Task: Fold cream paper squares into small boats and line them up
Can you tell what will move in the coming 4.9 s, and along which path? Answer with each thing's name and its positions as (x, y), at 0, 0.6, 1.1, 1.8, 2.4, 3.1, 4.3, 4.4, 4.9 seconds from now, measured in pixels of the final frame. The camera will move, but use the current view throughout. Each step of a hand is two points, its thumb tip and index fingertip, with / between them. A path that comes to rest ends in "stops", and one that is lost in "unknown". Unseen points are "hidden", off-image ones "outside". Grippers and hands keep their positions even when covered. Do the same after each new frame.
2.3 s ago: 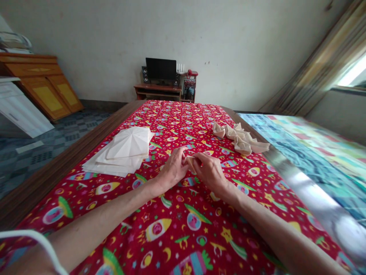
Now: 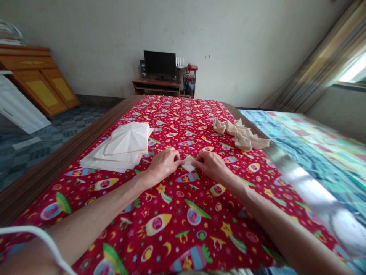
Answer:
left hand: (184, 162)/(178, 163) (187, 160)/(181, 163) (183, 159)/(182, 163) (182, 164)/(181, 166) (184, 161)/(178, 163) (180, 160)/(178, 163) (184, 154)/(181, 158) (186, 158)/(183, 161) (190, 162)/(188, 163)
right hand: (194, 162)/(198, 164) (192, 162)/(195, 166) (197, 157)/(196, 158) (194, 166)/(193, 170) (191, 163)/(195, 166) (193, 163)/(197, 167) (194, 165)/(198, 167) (193, 166)/(198, 167) (194, 163)/(194, 164)

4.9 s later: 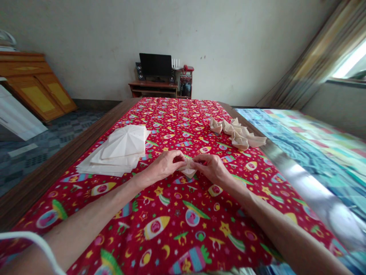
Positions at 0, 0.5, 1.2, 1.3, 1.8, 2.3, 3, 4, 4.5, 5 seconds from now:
cream paper boat: (189, 168) (191, 164) (190, 155) (189, 159) (195, 162) (190, 162) (187, 162) (186, 155) (190, 163) (193, 169)
left hand: (187, 163)/(185, 164) (190, 160)/(190, 161) (174, 152)/(173, 155) (173, 156)/(173, 158) (183, 168)/(198, 162) (193, 176)/(196, 164) (178, 174)/(183, 165) unknown
right hand: (191, 164)/(192, 165) (192, 158)/(193, 162) (205, 153)/(204, 156) (204, 155)/(204, 159) (203, 158)/(203, 161) (197, 170)/(188, 162) (199, 174)/(193, 165) (192, 172)/(194, 172) (193, 165)/(192, 166) (197, 167)/(199, 172)

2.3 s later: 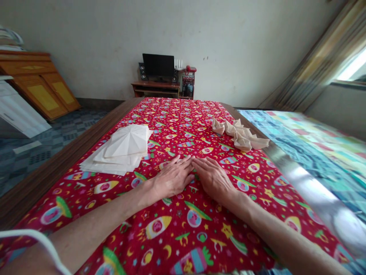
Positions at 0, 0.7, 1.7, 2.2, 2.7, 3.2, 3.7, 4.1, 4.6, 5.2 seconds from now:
cream paper boat: (192, 162) (189, 163) (188, 155) (192, 163) (195, 169) (195, 170) (190, 166) (191, 166) (211, 153) (242, 139)
left hand: (195, 177)/(197, 165) (179, 174)/(184, 165) unknown
right hand: (199, 171)/(190, 162) (200, 175)/(195, 165) (194, 173)/(196, 172) (195, 166)/(194, 167) (199, 167)/(201, 172) (201, 168)/(204, 174) (201, 167)/(200, 162) (198, 167)/(198, 169) (216, 152)/(217, 159) (249, 135)/(249, 139)

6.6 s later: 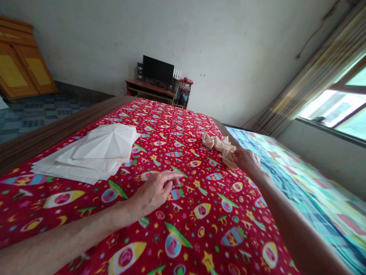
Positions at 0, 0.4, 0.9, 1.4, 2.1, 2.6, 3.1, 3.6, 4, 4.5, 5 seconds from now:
creased cream paper square: (109, 141) (109, 141) (109, 141) (109, 141) (109, 141) (109, 141) (109, 141) (111, 140) (110, 141) (112, 142) (175, 165)
left hand: (172, 181)/(184, 178) (173, 181)/(184, 178) (189, 172)/(200, 173) (217, 158)/(230, 151) (216, 156)/(229, 148) (214, 160)/(227, 150) (160, 156)/(172, 154) (116, 154)/(120, 148) (126, 152)/(131, 145) (127, 150)/(130, 156) (182, 189)/(179, 189)
right hand: (233, 154)/(233, 157) (233, 155)/(232, 158) (234, 157)/(233, 162) (234, 158)/(233, 162) (229, 159)/(232, 163) (229, 158)/(232, 162) (221, 164)/(223, 172) (207, 175)/(207, 178) (208, 175)/(207, 178) (207, 175)/(207, 179) (195, 187)/(192, 174)

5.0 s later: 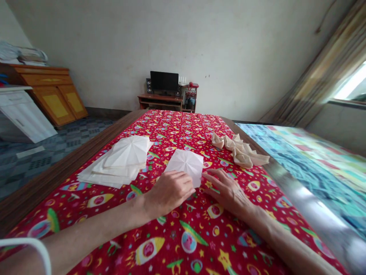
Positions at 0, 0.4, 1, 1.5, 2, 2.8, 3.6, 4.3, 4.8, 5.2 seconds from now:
creased cream paper square: (185, 167) (194, 177) (194, 180) (193, 177) stops
left hand: (194, 190)/(191, 190) (198, 197)/(203, 189) (175, 188)/(186, 187) (178, 181)/(169, 191) (179, 177)/(168, 185) (188, 185)/(196, 177) (190, 195)/(198, 183) (191, 197)/(201, 187) (191, 198)/(199, 188) (180, 200)/(191, 191)
right hand: (207, 188)/(203, 175) (206, 192)/(195, 184) (208, 194)/(200, 190) (209, 182)/(215, 193) (207, 177)/(211, 185) (206, 176)/(211, 184) (206, 175)/(210, 182) (209, 174)/(212, 179) (195, 210)/(193, 183) (204, 210)/(200, 187)

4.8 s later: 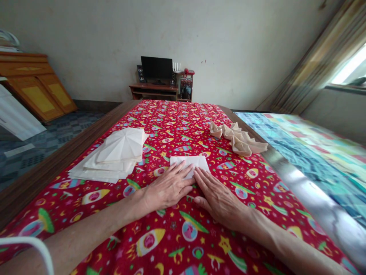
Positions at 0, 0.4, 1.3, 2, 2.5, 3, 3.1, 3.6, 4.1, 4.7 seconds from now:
left hand: (190, 188)/(199, 178) (179, 191)/(190, 182) (180, 185)/(186, 165) (182, 181)/(186, 163) (178, 177)/(186, 160) (179, 159)/(176, 146) (175, 157)/(172, 141) (181, 179)/(193, 172) (185, 177)/(187, 177) (179, 170)/(178, 171)
right hand: (195, 200)/(192, 174) (204, 199)/(200, 177) (192, 181)/(184, 176) (196, 180)/(189, 178) (195, 175)/(192, 174) (199, 159)/(195, 157) (198, 162)/(196, 155) (201, 161)/(201, 154) (207, 178)/(196, 175) (201, 171)/(206, 179)

